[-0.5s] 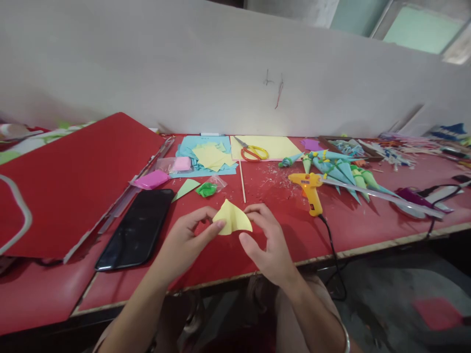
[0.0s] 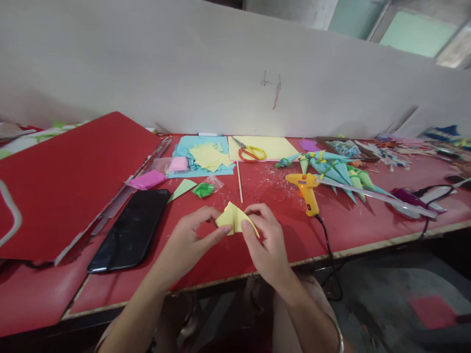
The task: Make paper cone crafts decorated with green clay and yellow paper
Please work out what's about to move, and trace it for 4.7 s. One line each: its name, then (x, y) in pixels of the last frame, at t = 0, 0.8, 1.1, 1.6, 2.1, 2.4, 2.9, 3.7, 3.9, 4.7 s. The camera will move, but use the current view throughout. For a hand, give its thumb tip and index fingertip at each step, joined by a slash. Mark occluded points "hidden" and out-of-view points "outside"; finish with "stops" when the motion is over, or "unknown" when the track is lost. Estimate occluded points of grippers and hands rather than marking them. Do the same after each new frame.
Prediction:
folded yellow paper piece: (235, 220) (238, 214) (239, 212) (239, 211) (241, 215) (241, 216) (241, 218) (240, 220) (245, 224) (240, 228)
left hand: (229, 224)/(223, 230) (232, 223)/(229, 221) (229, 221)/(231, 223) (229, 222)/(231, 223) (229, 226)/(231, 228) (230, 227)/(232, 229) (231, 228)/(233, 228) (228, 224)/(233, 222) (230, 225)/(236, 225) (241, 232)/(245, 216)
right hand: (246, 221)/(241, 235) (248, 222)/(242, 222) (248, 227)/(238, 223) (247, 225)/(237, 218) (246, 226)/(238, 226) (247, 228)/(239, 228) (248, 228)/(238, 229) (248, 233)/(243, 209) (252, 225)/(243, 215) (250, 223)/(243, 222)

